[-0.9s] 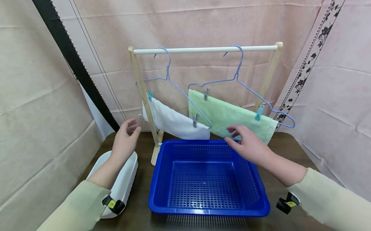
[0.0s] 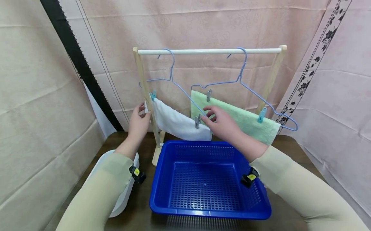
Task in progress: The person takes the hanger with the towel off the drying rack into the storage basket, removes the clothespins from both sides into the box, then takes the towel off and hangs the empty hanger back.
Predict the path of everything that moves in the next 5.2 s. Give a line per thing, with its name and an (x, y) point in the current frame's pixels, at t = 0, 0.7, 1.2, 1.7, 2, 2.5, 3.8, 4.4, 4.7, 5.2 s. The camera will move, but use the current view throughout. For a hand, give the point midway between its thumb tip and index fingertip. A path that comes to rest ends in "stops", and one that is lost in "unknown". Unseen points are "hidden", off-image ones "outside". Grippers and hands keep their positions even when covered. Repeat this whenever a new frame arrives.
blue wire hanger: (171, 79) (172, 79) (175, 79) (183, 69) (190, 66) (192, 66) (204, 94) (201, 111) (200, 113) (197, 116)
white towel: (177, 124) (178, 124) (185, 124) (189, 120) (195, 119) (198, 122) (208, 151) (208, 162) stops
teal clothespin: (153, 96) (153, 96) (157, 99) (160, 93) (166, 91) (167, 93) (171, 123) (170, 138) (169, 140) (168, 143)
gray clothespin: (198, 121) (198, 121) (207, 115) (217, 108) (224, 106) (230, 108) (249, 140) (249, 148) (248, 150) (245, 151)
left hand: (145, 106) (149, 107) (148, 107) (148, 107) (149, 109) (149, 111) (146, 127) (158, 139) (163, 140) (165, 139)
right hand: (201, 113) (198, 110) (208, 105) (220, 96) (227, 93) (232, 93) (253, 126) (252, 137) (251, 139) (248, 141)

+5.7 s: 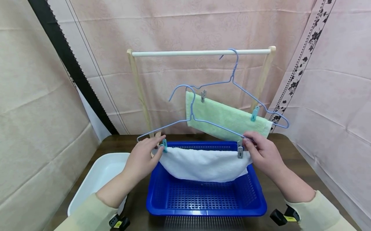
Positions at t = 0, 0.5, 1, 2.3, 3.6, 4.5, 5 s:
teal clothespin: (165, 146) (165, 146) (165, 150) (160, 145) (145, 148) (126, 153) (122, 155)
left hand: (164, 142) (164, 146) (163, 149) (154, 143) (144, 144) (130, 153) (123, 157)

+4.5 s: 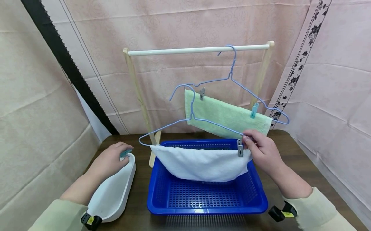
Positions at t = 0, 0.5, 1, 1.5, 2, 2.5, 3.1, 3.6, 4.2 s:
teal clothespin: (125, 153) (120, 155) (120, 159) (122, 161) (124, 164) (124, 164) (123, 165) (118, 169) (118, 169)
left hand: (129, 153) (123, 157) (122, 162) (122, 164) (122, 165) (122, 165) (123, 166) (123, 163) (134, 162)

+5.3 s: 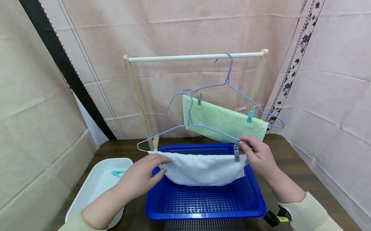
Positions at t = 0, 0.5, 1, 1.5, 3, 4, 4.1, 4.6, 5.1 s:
white towel: (201, 169) (202, 170) (210, 172) (213, 177) (176, 161) stops
left hand: (167, 167) (189, 157) (215, 152) (227, 152) (235, 152) (233, 154) (233, 154) (232, 151) (232, 150)

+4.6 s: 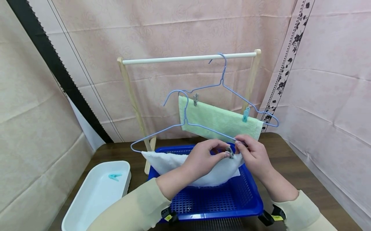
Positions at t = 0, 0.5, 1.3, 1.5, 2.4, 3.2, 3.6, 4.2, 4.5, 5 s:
white towel: (173, 163) (173, 163) (202, 172) (201, 172) (198, 170) stops
gray clothespin: (230, 154) (229, 151) (205, 149) (199, 150) (150, 160) (122, 170) (115, 177) (114, 183) (115, 185) (114, 189)
left hand: (228, 151) (228, 150) (204, 147) (197, 147) (150, 159) (127, 168) (119, 176) (115, 186) (113, 188) (113, 189)

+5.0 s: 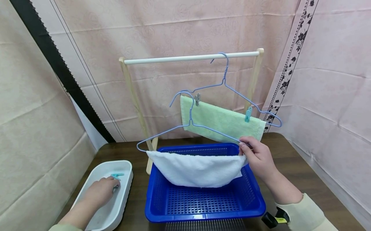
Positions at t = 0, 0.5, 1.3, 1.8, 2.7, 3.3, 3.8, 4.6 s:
blue wire hanger: (191, 124) (191, 123) (191, 123) (192, 122) (194, 118) (199, 115) stops
white towel: (198, 170) (198, 170) (198, 170) (198, 170) (199, 166) (201, 166) (202, 166) (205, 166)
left hand: (115, 188) (115, 188) (114, 180) (129, 167) (150, 150) (154, 150) (157, 154) (162, 162)
right hand: (239, 144) (239, 144) (239, 144) (239, 144) (242, 141) (247, 139) stops

